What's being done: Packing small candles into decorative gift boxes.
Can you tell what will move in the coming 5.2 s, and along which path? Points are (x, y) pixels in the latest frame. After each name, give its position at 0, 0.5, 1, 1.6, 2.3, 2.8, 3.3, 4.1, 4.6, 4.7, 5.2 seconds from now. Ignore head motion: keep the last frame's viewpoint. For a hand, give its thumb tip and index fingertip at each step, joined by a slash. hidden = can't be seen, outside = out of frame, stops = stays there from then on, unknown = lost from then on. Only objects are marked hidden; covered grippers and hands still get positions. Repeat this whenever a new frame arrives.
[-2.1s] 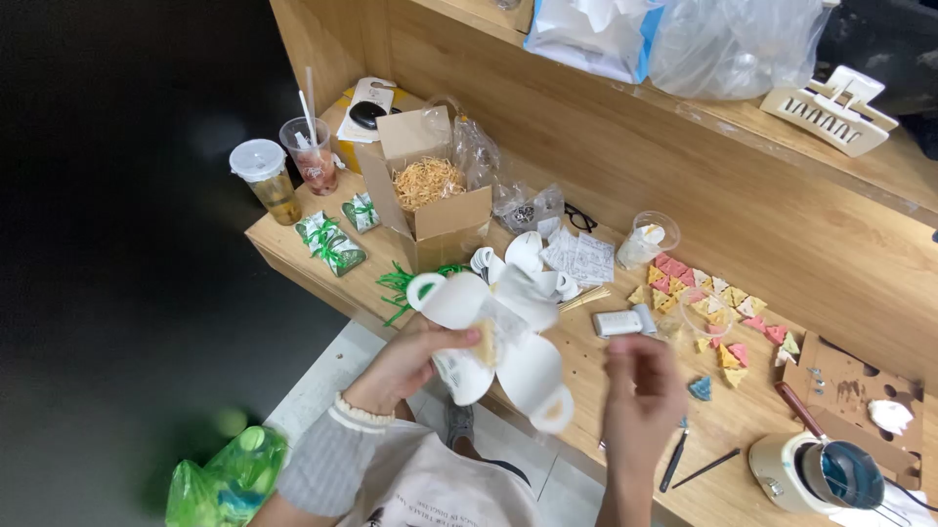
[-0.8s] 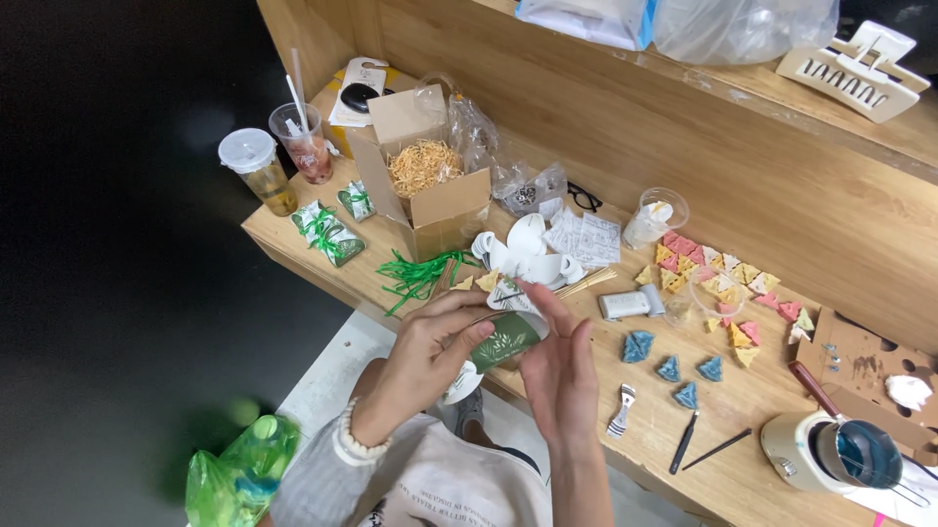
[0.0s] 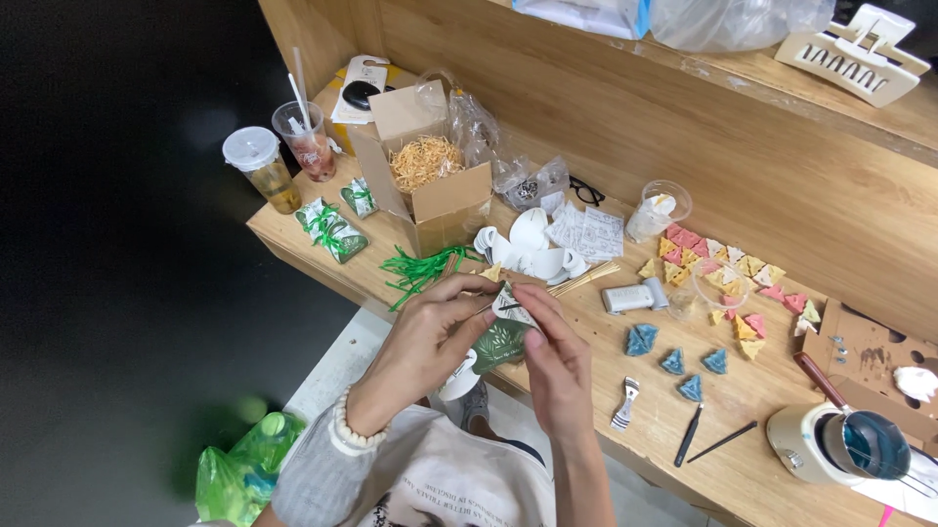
green and white leaf-print gift box: (501, 335) (505, 341) (513, 340) (512, 345) (524, 328) (435, 324) (400, 296) (225, 233) (268, 152) (304, 137) (384, 175)
left hand: (486, 316)/(495, 301) (496, 339)/(500, 326) (505, 329)/(500, 318) (496, 342)/(487, 339) (482, 334)/(487, 321) (407, 324)/(410, 306) (378, 304)/(380, 287) (221, 220)/(252, 205) (266, 142)/(282, 135) (306, 124)/(319, 119) (385, 158)/(425, 162)
right hand: (524, 331)/(519, 295) (528, 329)/(519, 302) (523, 327)/(519, 314) (526, 327)/(521, 316) (548, 290)/(540, 282) (455, 292)/(449, 292) (426, 270)/(420, 268) (414, 120)/(403, 113) (435, 156)/(438, 158) (438, 158)/(440, 157) (451, 160)/(451, 146)

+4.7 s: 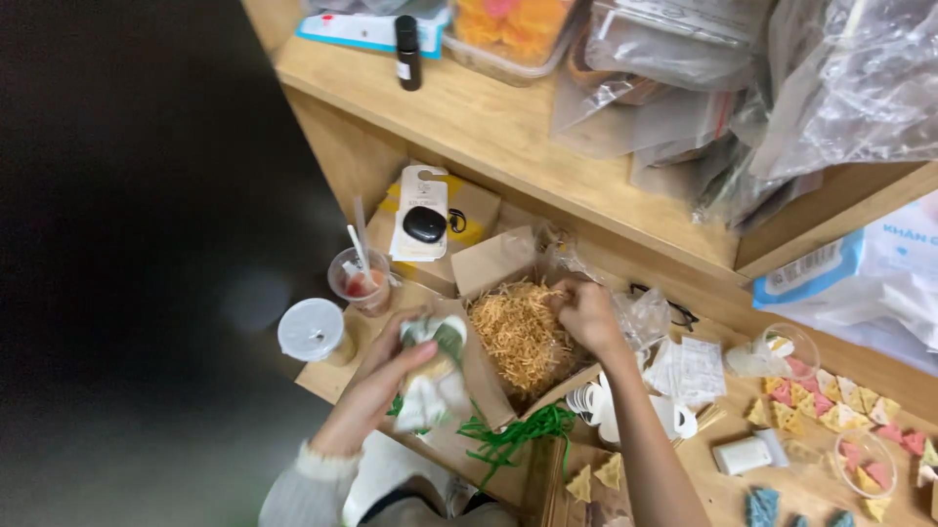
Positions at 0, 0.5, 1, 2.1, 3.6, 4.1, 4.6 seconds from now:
green and white leaf-print gift box: (434, 372) (567, 451) outside outside stops
left hand: (430, 346)/(432, 316) (570, 423)/(604, 396) outside/(760, 496) (579, 346)/(575, 286) (598, 299)/(624, 281) (612, 300)/(631, 271) (641, 332)/(666, 275)
right hand: (554, 303)/(552, 297) (594, 335)/(585, 308) outside (590, 321)/(584, 318) (599, 328)/(607, 290) (611, 330)/(638, 290) (607, 345)/(633, 279)

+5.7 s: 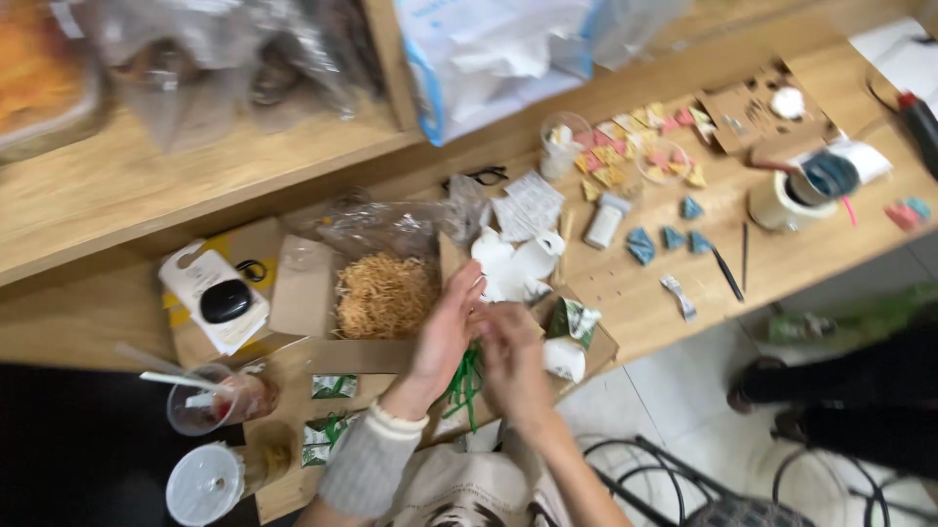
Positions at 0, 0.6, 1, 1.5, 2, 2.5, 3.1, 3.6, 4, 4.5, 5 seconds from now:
green and white leaf-print gift box: (569, 337) (583, 325) (523, 325) (486, 329) (421, 307) (249, 387) (308, 356) (347, 339) (354, 327) (574, 347) (567, 355)
clump of shredded paper: hidden (625, 343) (540, 384) (482, 336) (422, 287) (252, 376) (311, 345) hidden hidden hidden hidden
clump of shredded paper: hidden hidden hidden hidden hidden hidden (355, 244) (375, 206) (553, 220) (681, 318) (476, 321)
left hand: (455, 284)/(475, 262) (580, 336)/(574, 288) (535, 328)/(516, 269) (484, 315)/(474, 263) (407, 291)/(399, 246) (229, 389)/(201, 359) (288, 354)/(280, 323) (352, 330)/(359, 303) (366, 324)/(331, 279) (571, 357)/(573, 313) (461, 280)/(501, 262)
right hand: (484, 327)/(477, 311) (627, 356)/(638, 347) (559, 378)/(553, 374) (508, 327)/(504, 307) (513, 330)/(493, 302) (383, 315)/(384, 311) (369, 238)/(357, 225) (393, 198)/(376, 190) (566, 222)/(560, 214) (702, 313)/(682, 292) (482, 360)/(470, 316)

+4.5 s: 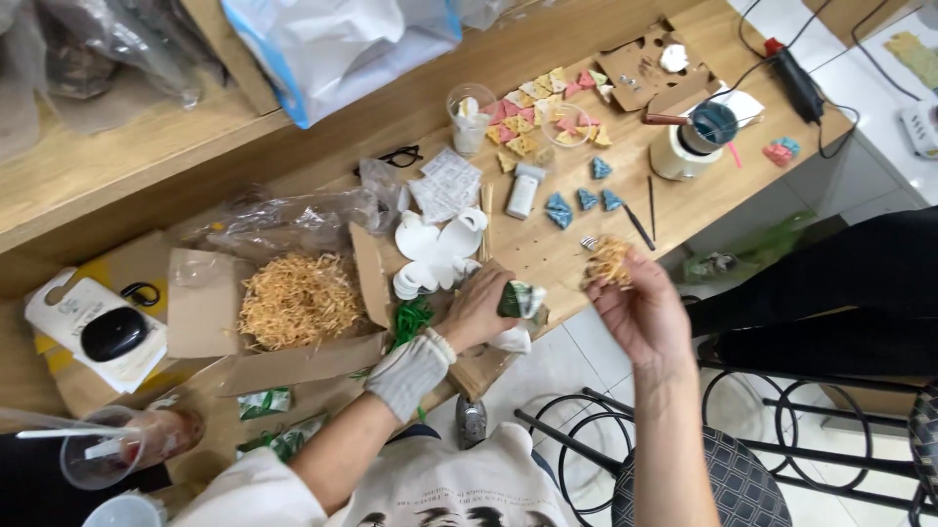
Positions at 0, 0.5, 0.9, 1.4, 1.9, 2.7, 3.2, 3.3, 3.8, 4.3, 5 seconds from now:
green and white leaf-print gift box: (517, 310) (507, 315) (507, 315) (507, 315) (537, 311) (459, 303) (432, 292) (439, 301) (446, 296) (436, 298) (413, 310)
clump of shredded paper: (607, 263) (413, 293) (387, 299) (356, 305) (629, 290) (535, 292) (456, 294) (459, 316) (450, 300) (451, 309) (405, 296)
left hand: (516, 320)/(513, 278) (394, 255)/(432, 233) (285, 273)/(332, 228) (297, 254)/(343, 218) (526, 324)/(540, 258) (459, 280)/(453, 233) (434, 270)/(417, 232) (450, 282)/(438, 244) (448, 288)/(435, 226) (432, 298)/(424, 226) (399, 310)/(397, 259)
right hand: (624, 256)/(605, 240) (422, 330)/(404, 287) (335, 344)/(316, 291) (372, 323)/(354, 291) (621, 285)/(619, 285) (488, 306)/(478, 288) (481, 323)/(478, 309) (482, 331)/(475, 314) (470, 302)/(467, 289) (467, 320)/(465, 290) (557, 286)/(552, 280)

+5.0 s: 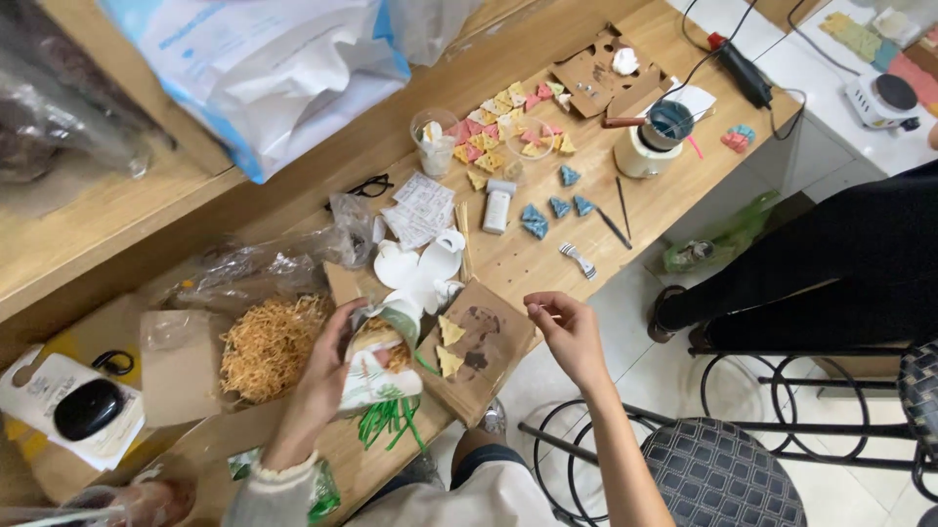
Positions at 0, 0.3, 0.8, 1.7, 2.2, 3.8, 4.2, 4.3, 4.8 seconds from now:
green and white leaf-print gift box: (384, 356) (374, 320) (408, 293) (411, 290) (367, 328) (208, 497) outside outside outside
clump of shredded paper: (380, 340) (365, 321) (392, 295) (386, 297) (352, 329) (297, 421) (279, 479) (274, 496) (293, 526)
wooden skewer: hidden hidden hidden (495, 287) (506, 275) hidden hidden (492, 515) (397, 506)
left hand: (374, 355)/(368, 303) (374, 329)/(341, 291) (405, 306)/(369, 263) (402, 306)/(356, 268) (366, 341)/(316, 307) (290, 432)/(264, 363) (264, 479)/(231, 412) (257, 488)/(224, 422) (276, 520)/(247, 453)
right hand: (531, 308)/(527, 302) (562, 235)/(554, 234) (594, 109)/(581, 104) (492, 258)/(494, 261) (507, 280)/(518, 276) unknown

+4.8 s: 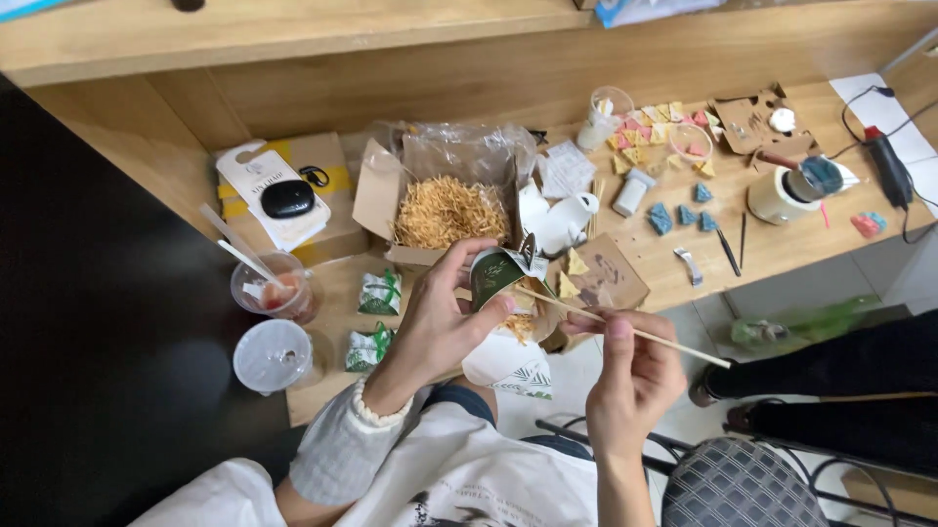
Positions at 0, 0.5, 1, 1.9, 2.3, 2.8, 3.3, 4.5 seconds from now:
green and white leaf-print gift box: (509, 313) (507, 309) (489, 308) (486, 292) (492, 296) (485, 292) (490, 289) (480, 280)
clump of shredded paper: (517, 318) (513, 300) (494, 314) (495, 288) (502, 296) (498, 290) (494, 278) (486, 273)
wooden skewer: (621, 326) (635, 354) (583, 351) (556, 331) (565, 332) (562, 326) (577, 339) (588, 322)
left hand: (511, 305)/(498, 250) (504, 307)/(494, 243) (486, 298)/(483, 240) (477, 274)/(469, 237) (484, 281)/(475, 238) (485, 287)/(468, 234) (486, 298)/(472, 238) (475, 286)/(457, 211)
right hand: (614, 327)/(607, 323) (638, 352)/(629, 348) (565, 335)/(563, 332) (539, 310)/(539, 307) (545, 315)/(546, 313) (548, 317)/(542, 311) (554, 331)/(547, 328) (592, 325)/(576, 318)

